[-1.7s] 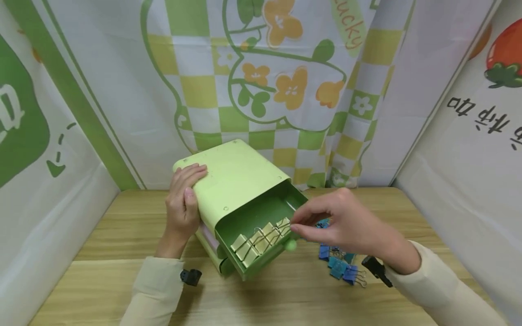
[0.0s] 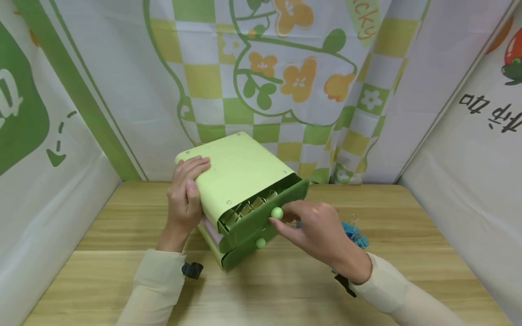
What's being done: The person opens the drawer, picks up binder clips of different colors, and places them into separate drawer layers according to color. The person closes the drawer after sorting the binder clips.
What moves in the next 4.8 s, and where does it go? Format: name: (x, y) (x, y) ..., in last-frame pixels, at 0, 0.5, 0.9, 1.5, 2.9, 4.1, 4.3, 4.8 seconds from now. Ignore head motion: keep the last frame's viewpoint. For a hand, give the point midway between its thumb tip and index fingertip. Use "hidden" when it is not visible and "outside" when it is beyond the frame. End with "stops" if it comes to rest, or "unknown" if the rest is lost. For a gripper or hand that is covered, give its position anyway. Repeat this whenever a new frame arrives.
green top drawer with round knob: (263, 211) (261, 207) (259, 202) (257, 200) stops
green middle drawer with round knob: (249, 239) (249, 239) (249, 239) (249, 239) (249, 230) (256, 230) (258, 231) (261, 233)
right hand: (270, 219) (263, 212) (260, 208) (257, 206) (255, 226) (262, 240) (266, 243) (270, 252)

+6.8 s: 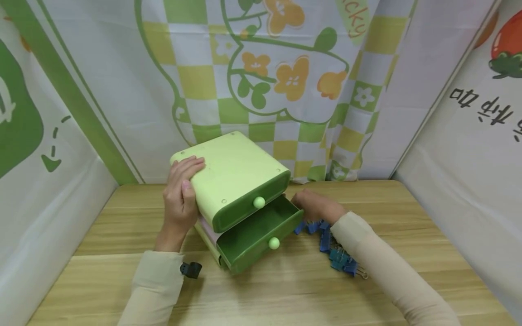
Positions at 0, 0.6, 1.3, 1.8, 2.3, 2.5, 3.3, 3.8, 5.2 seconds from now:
blue binder clip: (299, 227) (303, 216) (295, 193) (287, 203) (274, 212) (269, 216) (261, 229) (261, 234) (261, 234)
right hand: (286, 218) (290, 202) (294, 184) (288, 192) (276, 201) (272, 204) (265, 221) (270, 214) (302, 210)

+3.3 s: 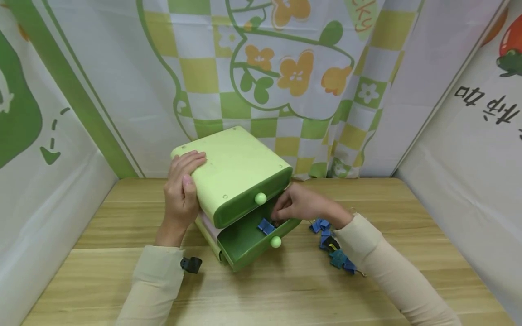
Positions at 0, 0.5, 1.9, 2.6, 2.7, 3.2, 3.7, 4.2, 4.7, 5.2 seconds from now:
blue binder clip: (316, 226) (316, 226) (316, 226) (311, 233) (308, 236) (303, 234) (306, 202) (295, 198) (283, 212) (268, 230)
right hand: (266, 218) (271, 211) (303, 207) (300, 224) (298, 226) (297, 223) (303, 193) (292, 189) (276, 204) (268, 217)

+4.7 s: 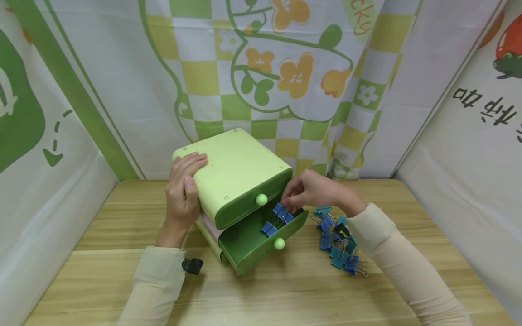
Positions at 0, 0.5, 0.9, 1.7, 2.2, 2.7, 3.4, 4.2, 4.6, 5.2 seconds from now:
blue binder clip: (283, 213) (268, 230) stops
blue binder clip: (326, 224) (326, 224) (326, 224) (326, 224) (323, 228) (316, 233) (315, 222) (302, 197) (288, 205) (277, 218)
right hand: (277, 204) (268, 217) (283, 201) (312, 209) (307, 218) (306, 223) (307, 210) (298, 187) (283, 194) (270, 210)

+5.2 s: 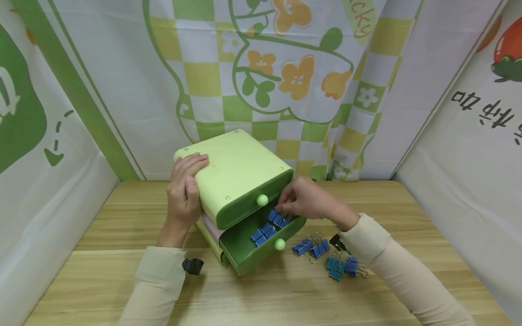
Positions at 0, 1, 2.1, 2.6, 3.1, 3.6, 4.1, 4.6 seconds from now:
blue binder clip: (303, 246) (303, 246) (303, 246) (298, 253) (297, 251) (317, 225) (310, 195) (287, 206)
right hand: (271, 211) (279, 201) (306, 245) (297, 250) (298, 243) (314, 218) (307, 193) (283, 199)

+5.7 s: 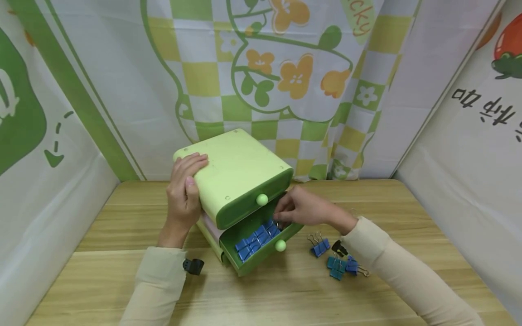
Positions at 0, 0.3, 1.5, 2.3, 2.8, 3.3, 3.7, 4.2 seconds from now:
blue binder clip: (321, 247) (321, 247) (321, 247) (315, 244) (317, 217) (314, 201) (301, 199) (287, 211)
right hand: (268, 218) (274, 209) (308, 236) (310, 235) (312, 210) (307, 195) (294, 195) (280, 206)

